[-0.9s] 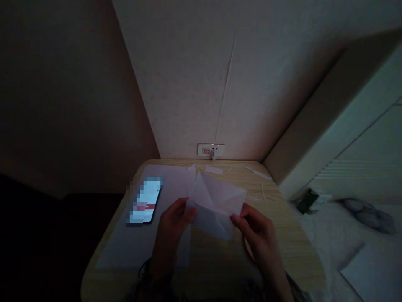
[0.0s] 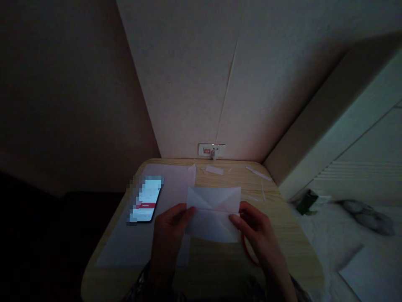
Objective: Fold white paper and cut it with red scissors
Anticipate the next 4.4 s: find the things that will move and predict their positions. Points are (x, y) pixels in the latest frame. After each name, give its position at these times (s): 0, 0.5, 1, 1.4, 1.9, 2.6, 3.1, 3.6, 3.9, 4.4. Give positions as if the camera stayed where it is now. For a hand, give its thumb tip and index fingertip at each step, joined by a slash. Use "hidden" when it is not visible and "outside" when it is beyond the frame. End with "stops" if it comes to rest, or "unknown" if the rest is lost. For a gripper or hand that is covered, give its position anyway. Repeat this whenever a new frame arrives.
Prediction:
creased white square of paper: (214, 213) (220, 214) (220, 222) (220, 221) (213, 215) (220, 218) (226, 202) (212, 210) (217, 219) (225, 244)
left hand: (197, 209)/(197, 216) (206, 213)/(207, 221) (217, 218)/(213, 221) (216, 221)/(213, 217) (208, 215)/(205, 213) (193, 213)/(192, 216) (229, 232)/(222, 198) (202, 210)/(204, 210) (208, 218)/(210, 222) (207, 243)/(219, 232)
right hand: (229, 215)/(229, 217) (223, 215)/(226, 215) (220, 220)/(225, 218) (223, 219)/(224, 219) (233, 216)/(237, 224) (243, 216)/(251, 226) (232, 215)/(235, 220) (238, 212)/(238, 199) (241, 212)/(240, 205) (244, 215)/(241, 221)

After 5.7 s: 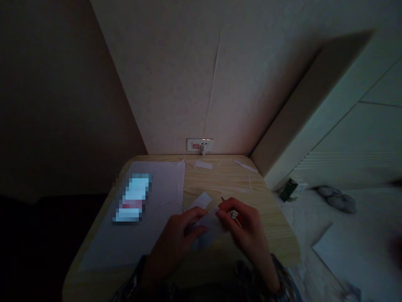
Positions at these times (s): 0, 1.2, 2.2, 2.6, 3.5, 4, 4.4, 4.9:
creased white square of paper: (210, 226) (207, 230) (206, 235) (207, 232) (204, 229) (203, 231) (202, 231) (201, 223)
left hand: (207, 226)/(213, 222) (202, 217)/(206, 226) (205, 218)/(208, 226) (202, 216)/(205, 223) (195, 215)/(199, 222) (199, 216)/(200, 222) (200, 216)/(203, 222) (188, 211)/(191, 217)
right hand: (217, 211)/(218, 216) (216, 210)/(218, 218) (211, 212)/(214, 221) (214, 211)/(216, 220) (212, 215)/(215, 223) (209, 216)/(209, 222) (210, 215)/(208, 221) (223, 208)/(223, 213)

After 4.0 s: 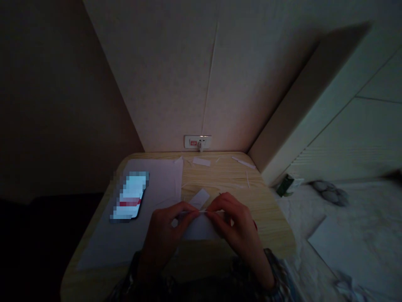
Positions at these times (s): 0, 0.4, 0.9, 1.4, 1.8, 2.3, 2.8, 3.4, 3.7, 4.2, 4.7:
creased white square of paper: (201, 226) (200, 227) (199, 219) (196, 223) (200, 223) (209, 209) (194, 219) (194, 228) (193, 230) (199, 221) (196, 211)
left hand: (197, 212)/(198, 218) (198, 212)/(201, 218) (186, 208)/(189, 213) (192, 211)/(196, 209) (182, 213)/(185, 217) (165, 204)/(167, 199) (189, 208)/(188, 211) (190, 211)/(185, 213) (190, 211)/(188, 217) (195, 214)/(194, 210) (190, 207)/(187, 211)
right hand: (207, 211)/(207, 218) (208, 211)/(206, 216) (221, 204)/(221, 209) (209, 209)/(210, 219) (216, 208)/(216, 217) (231, 199)/(233, 209) (206, 209)/(208, 215) (204, 207)/(208, 216) (204, 209)/(207, 215) (215, 200)/(221, 211) (205, 203)/(211, 213)

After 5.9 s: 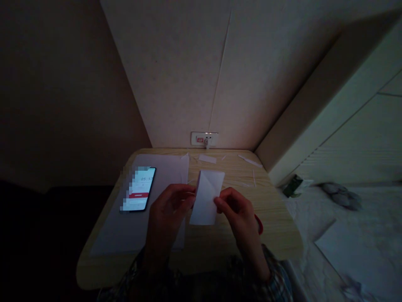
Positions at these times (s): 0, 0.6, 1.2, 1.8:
creased white square of paper: (207, 197) (208, 202) (208, 195) (200, 190)
left hand: (194, 195)/(192, 191) (198, 200)/(198, 198) (196, 204)/(198, 194) (190, 186)/(195, 185)
right hand: (214, 198)/(218, 205) (219, 196)/(223, 200) (221, 195)/(224, 198) (219, 187)/(216, 180)

